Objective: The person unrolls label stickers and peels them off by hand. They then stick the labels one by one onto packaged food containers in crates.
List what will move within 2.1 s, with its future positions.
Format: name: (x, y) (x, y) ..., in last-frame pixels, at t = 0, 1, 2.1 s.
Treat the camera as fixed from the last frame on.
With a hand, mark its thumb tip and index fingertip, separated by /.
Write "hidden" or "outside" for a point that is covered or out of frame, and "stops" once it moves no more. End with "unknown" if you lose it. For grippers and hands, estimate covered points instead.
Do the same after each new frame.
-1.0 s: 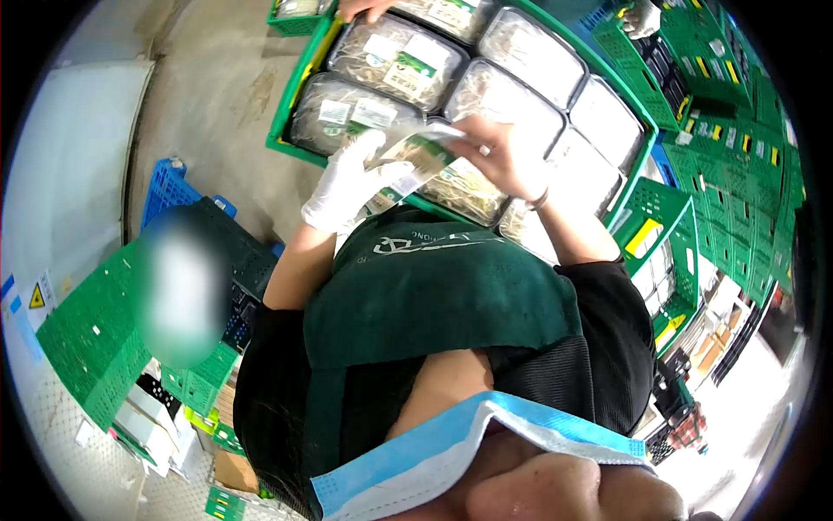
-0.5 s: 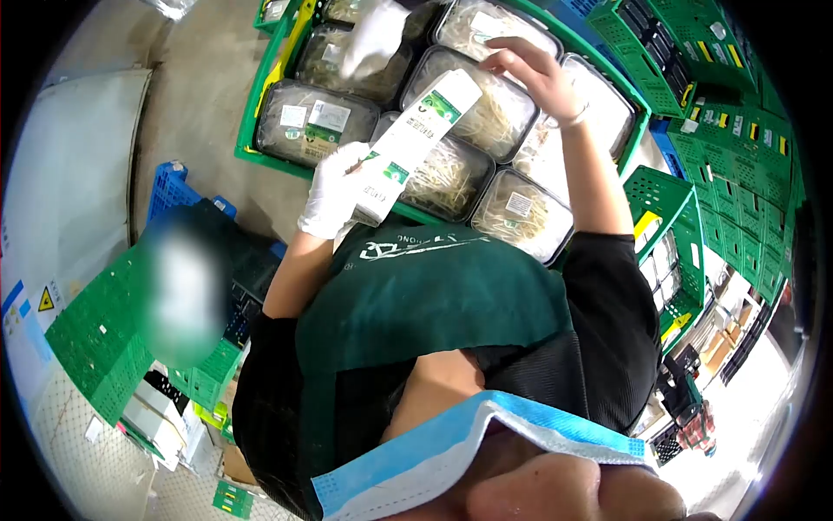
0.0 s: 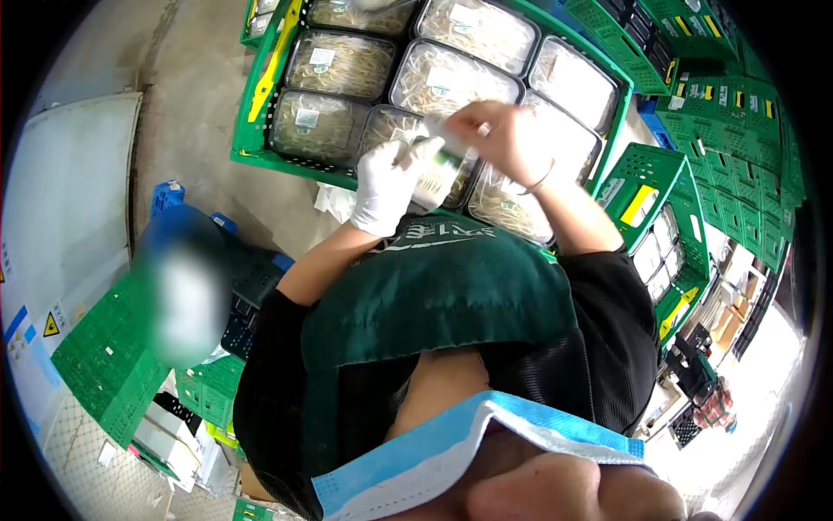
strip of green-and-white label stickers: (435, 173) (380, 185) (387, 274)
left hand: (421, 151)/(419, 154) (358, 193)/(363, 181) (369, 269)/(371, 256)
right hand: (458, 117)/(460, 109) (483, 89)/(496, 71) (426, 262)/(429, 241)

